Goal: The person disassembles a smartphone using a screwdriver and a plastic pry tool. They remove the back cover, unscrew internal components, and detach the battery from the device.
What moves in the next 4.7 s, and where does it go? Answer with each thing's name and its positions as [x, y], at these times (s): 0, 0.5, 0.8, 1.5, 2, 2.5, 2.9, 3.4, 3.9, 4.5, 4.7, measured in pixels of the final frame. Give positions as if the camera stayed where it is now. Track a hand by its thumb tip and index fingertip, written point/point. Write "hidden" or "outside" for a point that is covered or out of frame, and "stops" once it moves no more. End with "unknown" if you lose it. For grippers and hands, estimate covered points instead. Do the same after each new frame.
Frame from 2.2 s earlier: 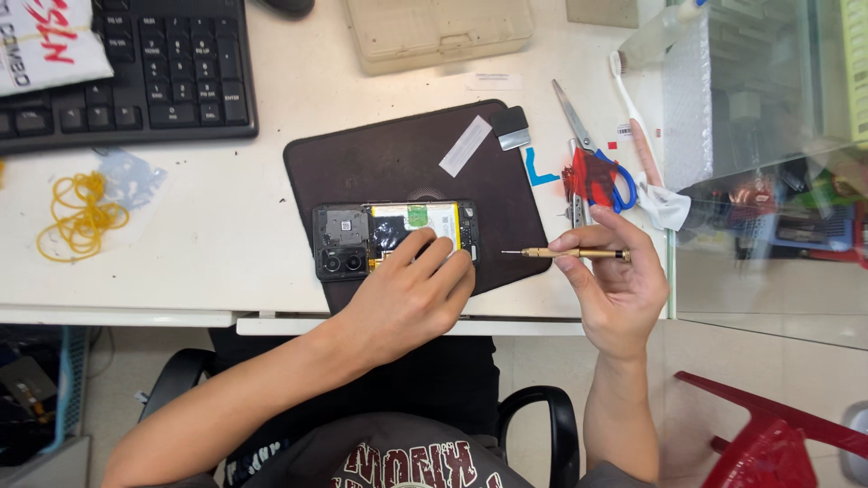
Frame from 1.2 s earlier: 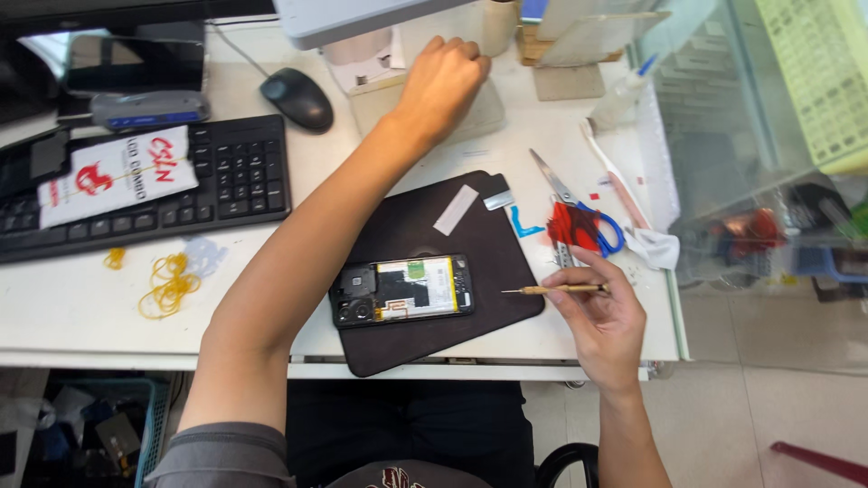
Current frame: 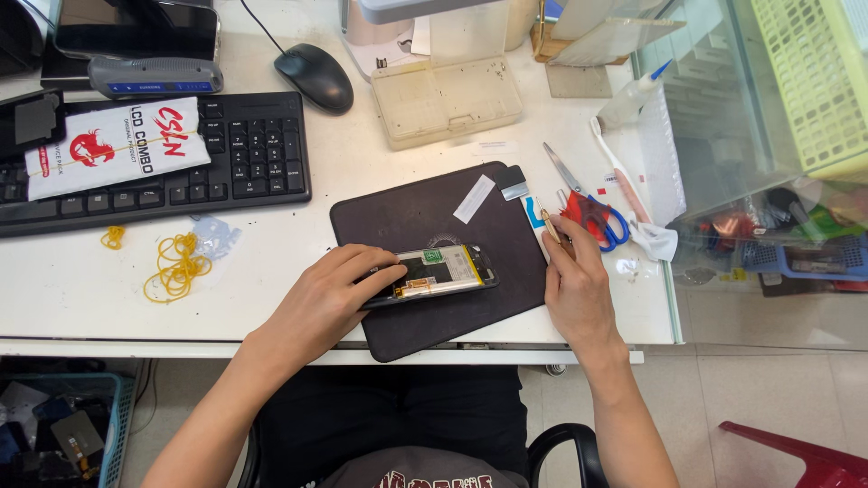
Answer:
black smartphone: [425, 275] [389, 267] [418, 252] [448, 281] [356, 269] [385, 276] [370, 264] [387, 261] [390, 263] stops
gold precision screwdriver: [555, 232] hidden hidden hidden hidden [552, 257] [552, 257] [552, 257] [552, 257] hidden hidden
metal SIM ejector pin: hidden hidden hidden hidden hidden [471, 139] [494, 167] [519, 192] [523, 176] [492, 181] [485, 188]
left hand: [371, 309]/[400, 269] [373, 275]/[363, 257] [399, 265]/[392, 250] [431, 314]/[441, 253] [319, 266]/[373, 243] [339, 210]/[417, 257] [396, 184]/[413, 263] [418, 169]/[430, 271] [417, 170]/[432, 272] [418, 170]/[431, 277] [419, 168]/[438, 277]
right hand: [552, 258]/[542, 230] [489, 169]/[483, 152] [404, 26]/[389, 5] [413, 33]/[407, 23] [383, 26]/[376, 10] [482, 137]/[472, 127] [493, 177]/[491, 166] [512, 197]/[526, 196] [512, 183]/[520, 174] [497, 187]/[491, 176] [491, 196]/[485, 182]

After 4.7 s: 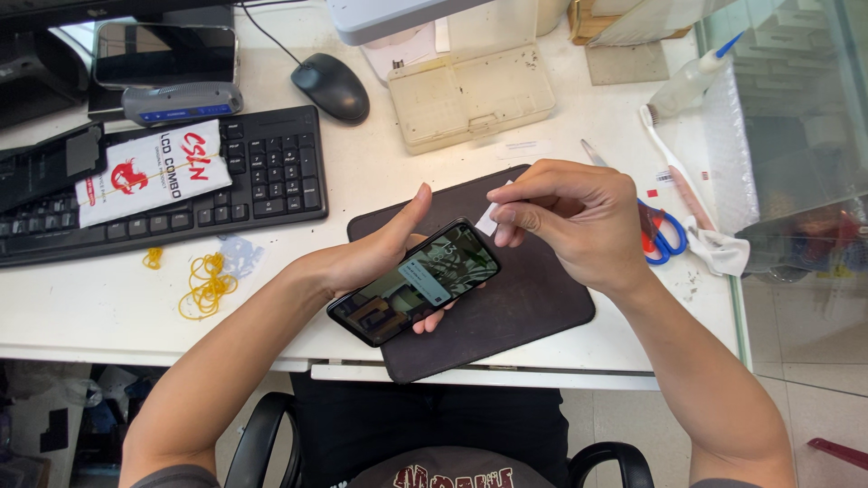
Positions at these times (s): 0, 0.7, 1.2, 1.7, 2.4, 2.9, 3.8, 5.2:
metal SIM ejector pin: [496, 203] [489, 210] [463, 251] [454, 256] [446, 268] [492, 258] hidden [487, 264]
left hand: [424, 184]/[454, 296] [447, 278]/[463, 283] [453, 281]/[443, 273] [455, 277]/[440, 276] [459, 287]/[438, 291] [469, 295]/[434, 280] [473, 294]/[420, 291] [472, 306]/[421, 293]
right hand: [504, 212]/[497, 197] [492, 216]/[486, 201] [472, 252]/[467, 238] [459, 262]/[455, 249] [461, 265]/[445, 259] [495, 248]/[484, 235] [476, 267]/[471, 251] [485, 259]/[453, 261]

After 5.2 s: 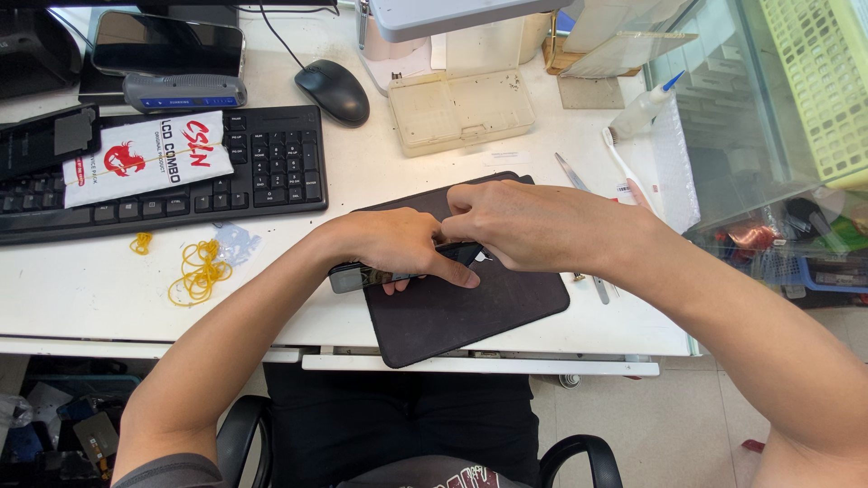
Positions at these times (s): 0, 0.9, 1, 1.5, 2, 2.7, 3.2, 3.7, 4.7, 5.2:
black smartphone: [408, 264] [408, 272] [409, 271] [414, 277] [419, 284] [410, 295] [414, 287] [443, 268] [413, 280] [418, 274]
flat black and silver pry tool: [525, 180] [525, 180] [525, 180] [525, 180] [525, 180] [525, 180] [525, 180] [525, 180] [517, 192] [503, 272]
left hand: [472, 289]/[419, 282] [467, 300]/[429, 275] [466, 304]/[429, 268] [468, 304]/[425, 274] [450, 326]/[459, 237] [439, 343]/[427, 272] [418, 311]/[438, 272] [458, 291]/[477, 264] [431, 291]/[431, 263] [437, 285]/[438, 252]
right hand: [488, 243]/[458, 246] [489, 251]/[460, 247] [495, 252]/[461, 247] [492, 220]/[490, 217] [511, 106]/[515, 100] [503, 114]/[506, 106] [484, 303]/[466, 273] [503, 285]/[509, 258] [530, 211]/[526, 182] [514, 287]/[510, 274]

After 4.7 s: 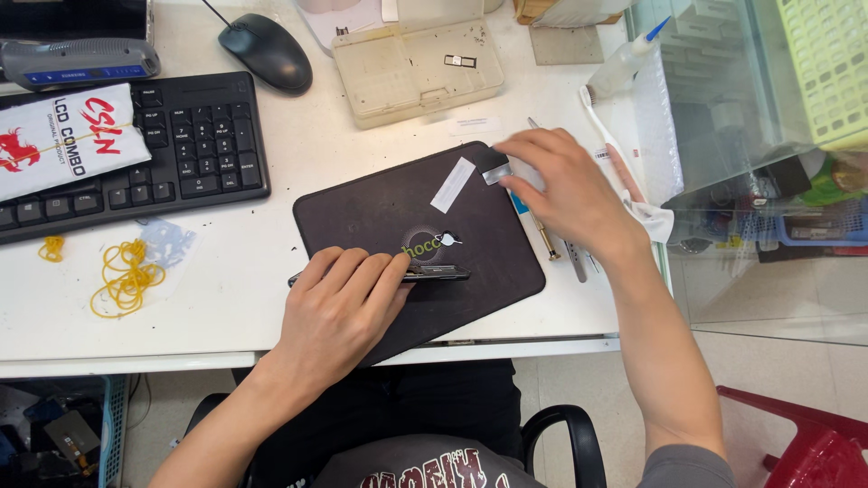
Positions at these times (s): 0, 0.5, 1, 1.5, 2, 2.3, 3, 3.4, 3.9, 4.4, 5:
flat black and silver pry tool: [494, 165] [481, 269] [463, 280] [454, 275] [447, 281] [444, 281] [440, 285] [435, 291] [434, 293] [437, 284] [441, 288]
left hand: [401, 286]/[398, 257] [407, 279]/[406, 244] [411, 275]/[408, 243] [412, 276]/[408, 243] [409, 277]/[408, 245] [408, 273]/[407, 241] [401, 271]/[405, 240] [397, 274]/[407, 243] [401, 284]/[398, 255] [381, 284]/[391, 266] [399, 278]/[395, 258]
right hand: [508, 185]/[503, 151] [494, 279]/[490, 269] [473, 280]/[478, 273] [473, 275]/[475, 267] [472, 280]/[462, 272] [472, 287]/[462, 275] [463, 287]/[458, 278] [459, 287]/[448, 286] [453, 289]/[445, 286] [461, 278]/[451, 273] [462, 279]/[454, 277]

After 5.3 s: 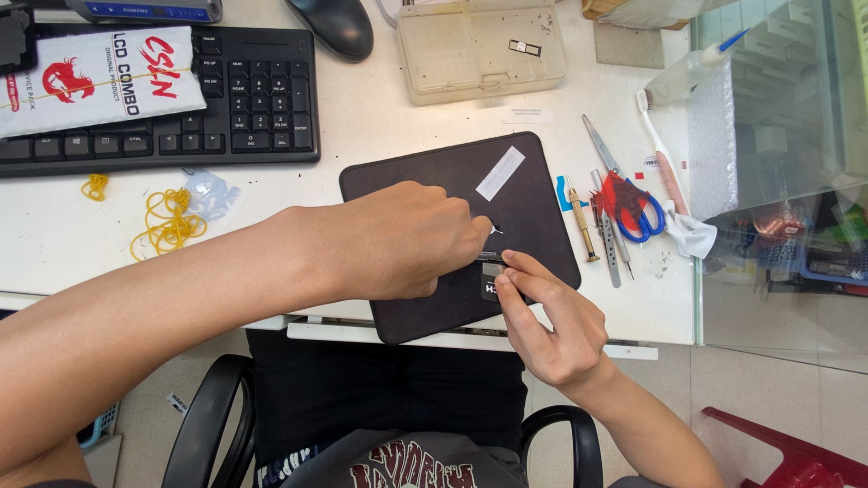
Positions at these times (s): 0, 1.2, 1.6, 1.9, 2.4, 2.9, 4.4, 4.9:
black smartphone: [429, 255] [422, 260] [421, 259] [422, 260] [420, 258] [419, 266] [439, 212] [443, 215]
left hand: [430, 262]/[448, 238] [365, 270]/[367, 265] [379, 266]/[377, 256] [388, 266]/[387, 256] [378, 290]/[383, 260] [355, 270]/[365, 242] [429, 175]/[423, 148] [490, 234]/[379, 118]
right hand: [498, 275]/[498, 274] [507, 278]/[497, 273] [511, 280]/[498, 273] [509, 282]/[497, 275] [512, 280]/[498, 273] [515, 275]/[517, 271] [479, 167]/[454, 124] [501, 180]/[487, 156]

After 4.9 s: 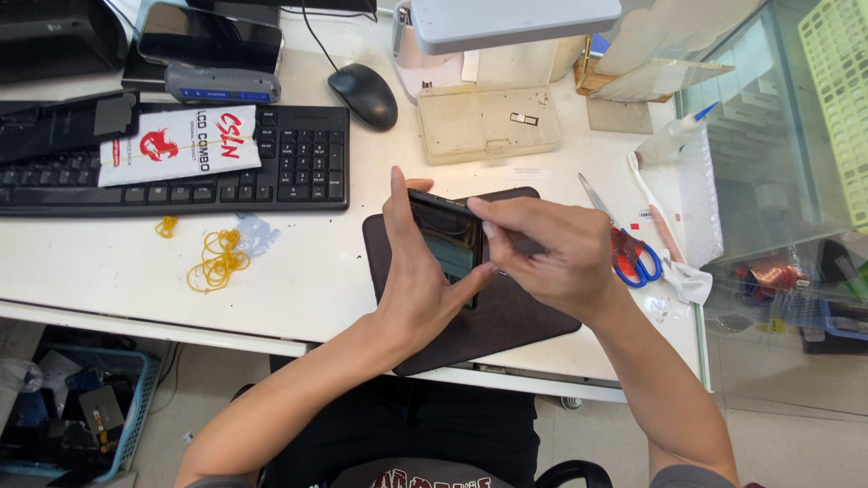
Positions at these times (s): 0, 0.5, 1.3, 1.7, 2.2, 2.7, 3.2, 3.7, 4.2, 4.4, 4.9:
black smartphone: [446, 247] [446, 248] [458, 251] [462, 250] [467, 254] [461, 256] [459, 258] [460, 270] [465, 279] [471, 285] [479, 297]
left hand: [489, 268]/[398, 171] [483, 262]/[409, 188] [490, 274]/[429, 195] [486, 275]/[433, 194] [490, 281]/[441, 195] [493, 285]/[440, 197] [488, 285]/[439, 198] [494, 305]/[434, 203] [493, 308]/[465, 218] [488, 307]/[486, 229] [489, 288]/[524, 256]
right hand: [492, 219]/[479, 198] [498, 249]/[473, 218] [504, 262]/[467, 228] [511, 262]/[470, 231] [516, 273]/[472, 234] [506, 273]/[444, 230] [506, 273]/[442, 231] [492, 282]/[423, 222] [496, 264]/[473, 243] [509, 271]/[503, 266] [536, 297]/[593, 313]

